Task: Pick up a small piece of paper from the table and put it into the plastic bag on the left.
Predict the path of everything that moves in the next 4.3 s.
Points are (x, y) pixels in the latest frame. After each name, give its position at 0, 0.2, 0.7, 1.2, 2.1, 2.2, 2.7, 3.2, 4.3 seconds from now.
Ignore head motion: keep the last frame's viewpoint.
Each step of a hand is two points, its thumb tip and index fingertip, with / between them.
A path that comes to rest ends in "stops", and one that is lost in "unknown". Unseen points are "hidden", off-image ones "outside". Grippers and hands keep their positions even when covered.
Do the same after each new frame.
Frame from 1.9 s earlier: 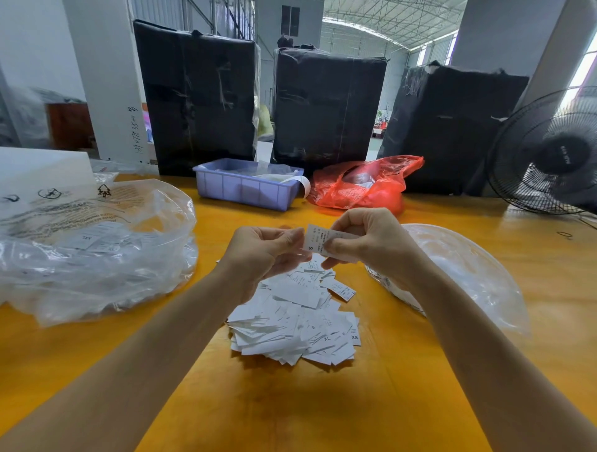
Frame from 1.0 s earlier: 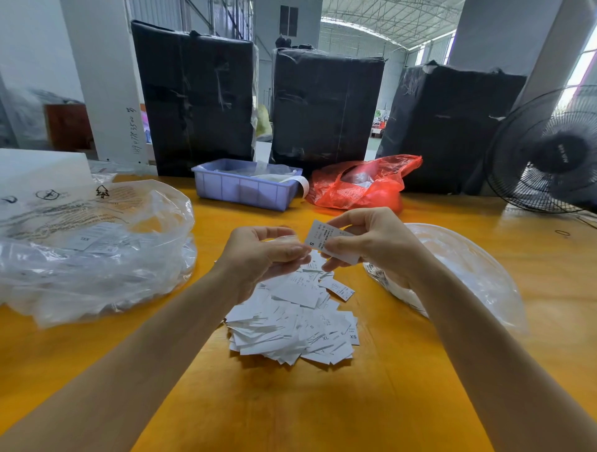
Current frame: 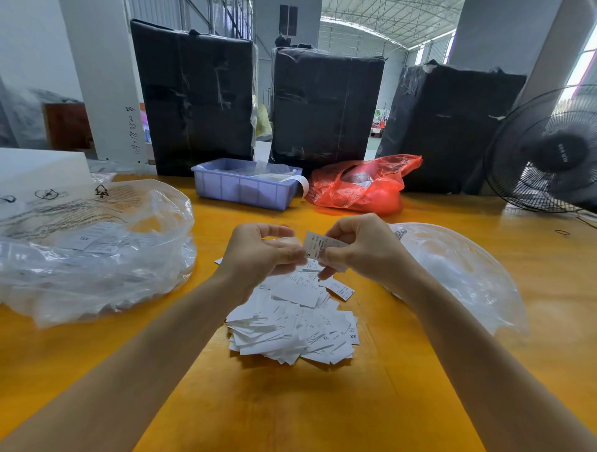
small white printed paper label: (324, 250) (318, 261) (321, 267) (323, 272) (324, 261) (324, 256) (320, 262) (322, 246) (321, 267)
left hand: (308, 252)/(295, 236) (309, 255)/(298, 237) (306, 251)/(304, 242) (310, 277)/(301, 248) (317, 275)/(314, 244) (314, 267)/(310, 241) (317, 249)/(321, 240) (315, 238)/(317, 249) (323, 256)/(312, 253)
right hand: (320, 254)/(320, 248) (309, 267)/(312, 253) (315, 277)/(315, 253) (316, 283)/(315, 258) (319, 276)/(320, 240) (324, 257)/(323, 237) (317, 259)/(318, 241) (320, 241)/(316, 216) (315, 251)/(311, 225)

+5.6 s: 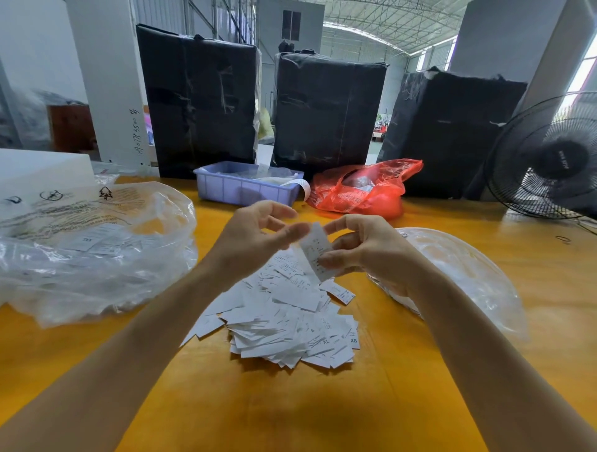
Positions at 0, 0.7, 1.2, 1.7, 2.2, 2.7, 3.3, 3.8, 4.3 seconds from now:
small white printed paper label: (339, 292) (339, 292) (339, 292) (339, 292) (339, 292) (339, 292) (341, 302) (347, 279) (301, 283)

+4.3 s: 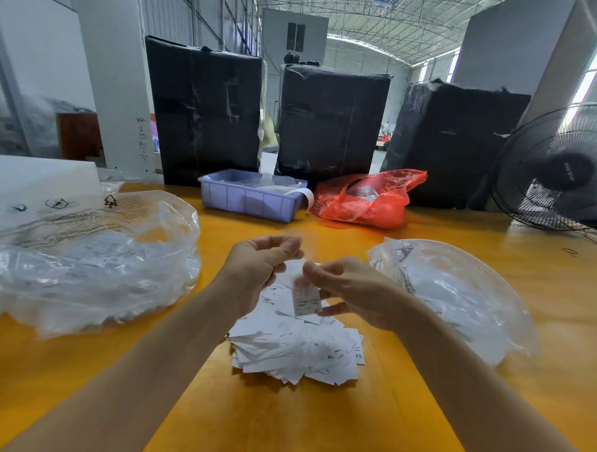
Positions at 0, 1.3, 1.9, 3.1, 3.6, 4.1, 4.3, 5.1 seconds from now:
small white printed paper label: (306, 295) (339, 236) (335, 234) (336, 242) (337, 242) (339, 243) (338, 243) (333, 249)
left hand: (305, 242)/(300, 245) (315, 263)/(312, 266) (317, 274)/(314, 265) (314, 259)/(313, 264) (317, 260)/(316, 263) (312, 256)/(318, 259) stops
right hand: (302, 267)/(293, 292) (338, 230)/(338, 229) (332, 229)/(337, 227) (335, 235)/(338, 234) (337, 235)/(340, 234) (335, 238)/(341, 236) (336, 238)/(342, 237) (331, 245)/(337, 243)

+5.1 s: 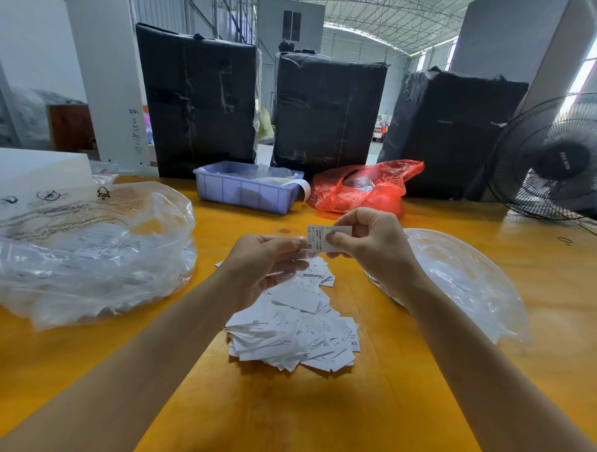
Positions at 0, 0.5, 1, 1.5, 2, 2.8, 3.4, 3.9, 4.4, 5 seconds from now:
small white printed paper label: (328, 239) (331, 233) (331, 232) (323, 250) (316, 261) (306, 270) (257, 236) hidden hidden hidden
left hand: (304, 242)/(315, 249) (308, 240)/(309, 246) (307, 239)/(309, 245) (309, 244)/(311, 251) (317, 247)/(315, 258) (305, 246)/(302, 257) (257, 236)/(251, 241) unknown
right hand: (326, 234)/(333, 232) (326, 229)/(332, 226) (327, 230)/(333, 226) (319, 250)/(324, 244) (311, 259)/(319, 240) (310, 250)/(305, 242) (437, 246)/(429, 252) unknown

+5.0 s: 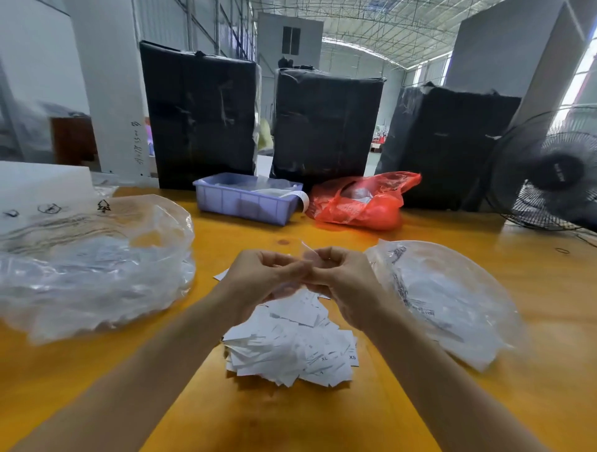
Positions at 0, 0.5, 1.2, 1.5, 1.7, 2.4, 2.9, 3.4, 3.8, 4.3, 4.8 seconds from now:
white XXL paper label: hidden hidden hidden (288, 304) (300, 305) (310, 272) (319, 272) (285, 316) (302, 275) (322, 266) (314, 272)
left hand: (311, 269)/(310, 268) (294, 267)/(291, 265) (270, 290)/(261, 277) (272, 285)/(269, 286) (273, 289)/(273, 292) (282, 293)/(269, 283) (279, 291)/(274, 284) (274, 273)/(269, 260) (304, 308)/(292, 281) (287, 287)/(282, 293) (286, 290)/(285, 291)
right hand: (294, 275)/(301, 261) (393, 246)/(402, 248) (289, 306)/(302, 309) (306, 295)/(300, 288) (308, 301)/(306, 297) (316, 283)/(317, 282) (317, 280)/(315, 278) (266, 303)/(269, 306) (296, 285)/(295, 292) (316, 274)/(330, 258) (317, 265)/(321, 265)

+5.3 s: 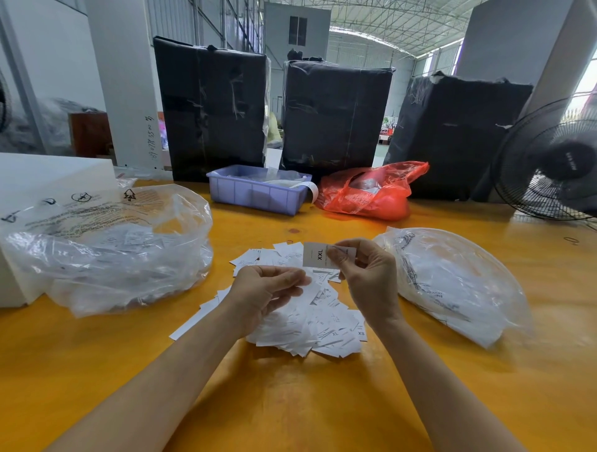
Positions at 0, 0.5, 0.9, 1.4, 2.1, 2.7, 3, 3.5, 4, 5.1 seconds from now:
white XXL paper label: (326, 256) (327, 259) (319, 273) (329, 259) (319, 275) (321, 274) (319, 277) (298, 289) (303, 273) hidden
left hand: (302, 273)/(305, 274) (303, 273)/(304, 273) (299, 272)/(299, 273) (301, 269)/(302, 271) (296, 267)/(297, 272) (296, 265)/(301, 274) (307, 277)/(314, 285) (305, 263)/(310, 278) (296, 250)/(302, 273) (137, 228)/(117, 220)
right hand: (325, 249)/(332, 250) (326, 251)/(331, 253) (319, 267)/(325, 269) (328, 253)/(334, 255) (316, 270)/(323, 273) (320, 270)/(327, 266) (318, 273)/(324, 267) (312, 269)/(296, 271) (314, 261)/(311, 256) (449, 264)/(447, 284)

